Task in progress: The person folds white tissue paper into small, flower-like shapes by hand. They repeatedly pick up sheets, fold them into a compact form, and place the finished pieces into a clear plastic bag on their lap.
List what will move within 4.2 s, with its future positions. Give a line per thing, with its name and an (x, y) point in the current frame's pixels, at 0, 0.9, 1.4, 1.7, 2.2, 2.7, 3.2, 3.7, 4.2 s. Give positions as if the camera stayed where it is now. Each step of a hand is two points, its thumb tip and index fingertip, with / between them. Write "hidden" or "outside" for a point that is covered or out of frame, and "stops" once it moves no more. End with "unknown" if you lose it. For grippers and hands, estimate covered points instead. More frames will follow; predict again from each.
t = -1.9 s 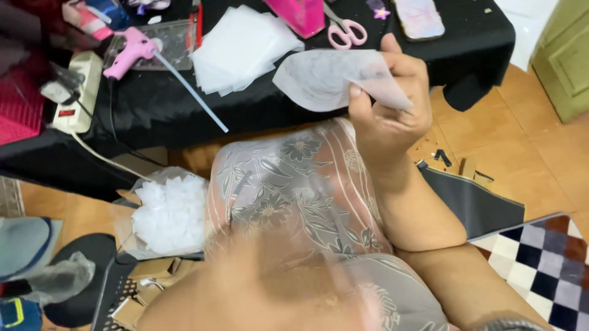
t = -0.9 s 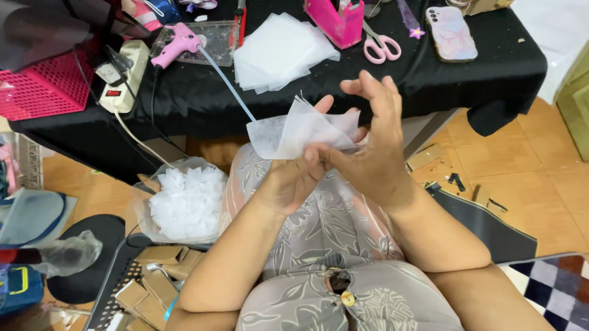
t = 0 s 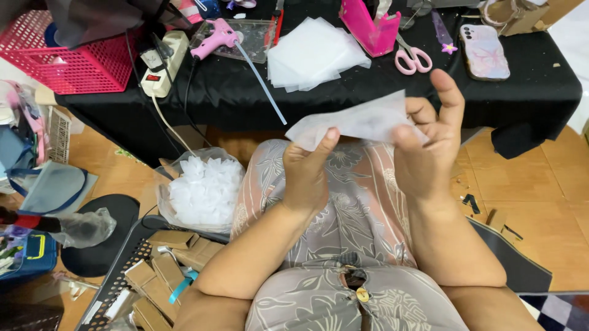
white tissue paper sheet: (357, 124) (339, 122) (346, 118) (345, 122) (358, 127) (386, 142) (390, 151) (336, 117) (359, 129)
left hand: (332, 133)/(329, 124) (339, 127)/(337, 120) (351, 135)/(345, 134) (350, 136)/(342, 131) (348, 140)/(341, 141) (369, 160)/(366, 150) (372, 168)/(368, 158) (349, 138)/(343, 144) (364, 159)/(359, 150)
right hand: (400, 130)/(438, 77) (346, 137)/(354, 131) (352, 133)/(359, 130) (347, 136)/(355, 136) (351, 138)/(356, 139) (366, 146)/(373, 135) (367, 148)/(375, 120) (349, 149)/(359, 140) (362, 140)/(365, 153)

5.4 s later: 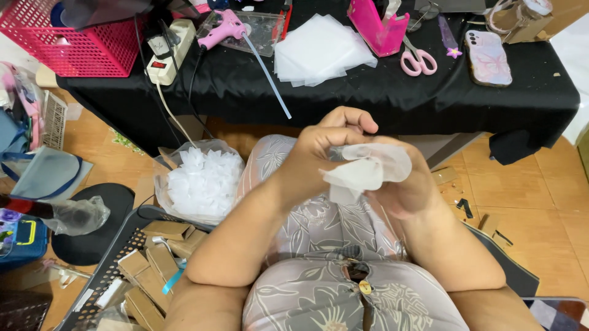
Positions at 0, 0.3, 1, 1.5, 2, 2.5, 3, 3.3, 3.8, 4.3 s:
white tissue paper sheet: (365, 169) (347, 159) (362, 120) (358, 125) (353, 124) (304, 108) (289, 113) (286, 112) stops
pink tape dispenser: (378, 24) (378, 24) (378, 24) (378, 24) (378, 24) (378, 24) (378, 24) outside outside outside
left hand: (375, 172)/(376, 156) (358, 163)/(360, 149) (375, 144)/(373, 126) (371, 154)/(370, 132) (360, 133)/(356, 126) (316, 119)/(313, 110) (304, 126)/(296, 111) (301, 124)/(292, 111) stops
right hand: (375, 161)/(364, 160) (363, 157)/(355, 153) (373, 130)/(377, 138) (369, 146)/(372, 148) (366, 134)/(365, 128) (422, 4)/(420, 6) (392, 10)/(396, 18) (393, 7)/(399, 19) (382, 12)/(388, 20) (383, 12)/(397, 18)

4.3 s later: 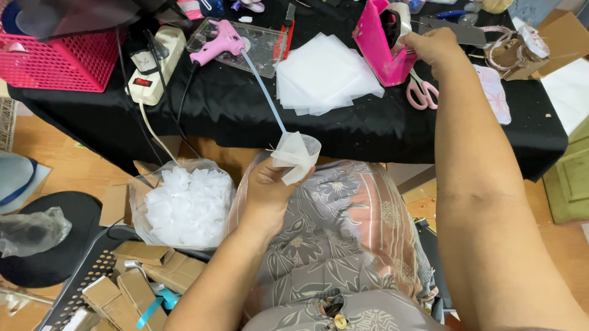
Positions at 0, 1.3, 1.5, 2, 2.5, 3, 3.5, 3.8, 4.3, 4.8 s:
white tissue paper sheet: (296, 156) (285, 155) (285, 154) (286, 154) (285, 152) (286, 151) (292, 151) (296, 152) (298, 154) (302, 155)
right hand: (399, 46)/(411, 54) (405, 46)/(414, 44) (413, 35)/(418, 40) (425, 35)/(420, 42) (425, 42)/(426, 43) (418, 39)/(417, 49) (417, 46)/(414, 57) (411, 58)/(411, 60) (412, 59)/(414, 59) (408, 52)/(411, 62)

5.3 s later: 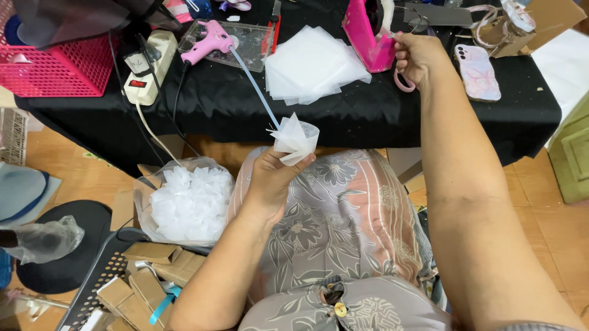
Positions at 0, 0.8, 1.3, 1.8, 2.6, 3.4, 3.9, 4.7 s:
white tissue paper sheet: (295, 140) (294, 138) (292, 137) (285, 134) (324, 140) (363, 171) (373, 193) (377, 182)
pink tape dispenser: (370, 32) (369, 31) (372, 31) (376, 33) (386, 52) stops
left hand: (312, 159)/(306, 146) (310, 158)/(304, 144) (308, 158)/(304, 145) (305, 155)/(299, 147) (342, 166)/(329, 155) (362, 205)/(332, 159) (368, 221)/(352, 170) (365, 211)/(334, 150)
right hand: (394, 34)/(396, 39) (399, 43)/(399, 44) (392, 50)/(398, 49) (388, 52)/(391, 50) (354, 202)/(359, 187) (378, 225)/(412, 198) (378, 220)/(396, 186) (369, 208)/(390, 165)

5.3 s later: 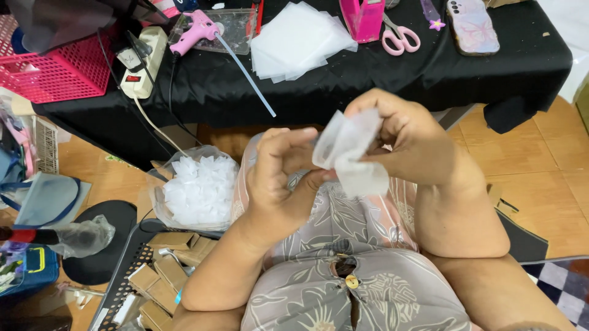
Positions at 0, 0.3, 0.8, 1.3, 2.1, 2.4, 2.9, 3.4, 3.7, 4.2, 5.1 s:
white tissue paper sheet: (351, 152) (373, 201) (342, 166) (354, 182) (330, 148) (325, 149) (316, 143) (331, 131) (355, 124) (339, 152) (340, 148)
left hand: (334, 170)/(310, 138) (335, 180)/(319, 163) (333, 172)/(329, 171) (338, 171)/(332, 160) (327, 159)/(320, 159) (321, 160)/(316, 160) (322, 158)/(310, 159) (322, 158)/(318, 153) (331, 174)/(334, 144) (334, 202)/(346, 151) (320, 165)/(312, 189)
right hand: (355, 166)/(349, 129) (372, 190)/(355, 179) (343, 186)/(342, 162) (342, 176)/(345, 158) (328, 165)/(341, 151) (334, 154)/(333, 148) (337, 151)/(341, 148) (329, 151)/(337, 121) (338, 136)/(362, 69) (334, 143)/(392, 35) (369, 213)/(365, 85)

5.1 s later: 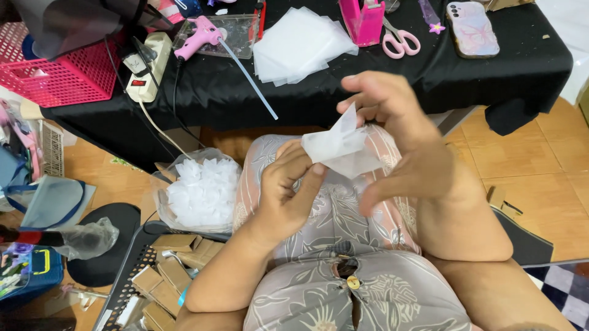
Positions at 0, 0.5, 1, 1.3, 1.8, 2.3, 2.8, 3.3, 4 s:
white tissue paper sheet: (341, 147) (352, 208) (359, 225) (369, 225) (305, 174) (302, 188) (292, 196) (311, 192) (318, 159)
left hand: (321, 163)/(313, 188) (332, 199)/(330, 208) (336, 215)/(344, 220) (348, 212)/(353, 217) (312, 189)/(301, 157) (294, 195)/(300, 165) (304, 176)/(299, 163) (321, 180)/(323, 162) (321, 160)/(318, 151)
right hand: (370, 210)/(365, 84) (378, 176)/(327, 153) (351, 174)/(340, 175) (312, 168)/(314, 170) (347, 231)/(360, 145) (304, 242)/(308, 233) (351, 171)/(346, 158) (348, 167)/(353, 167) (355, 147)/(349, 145)

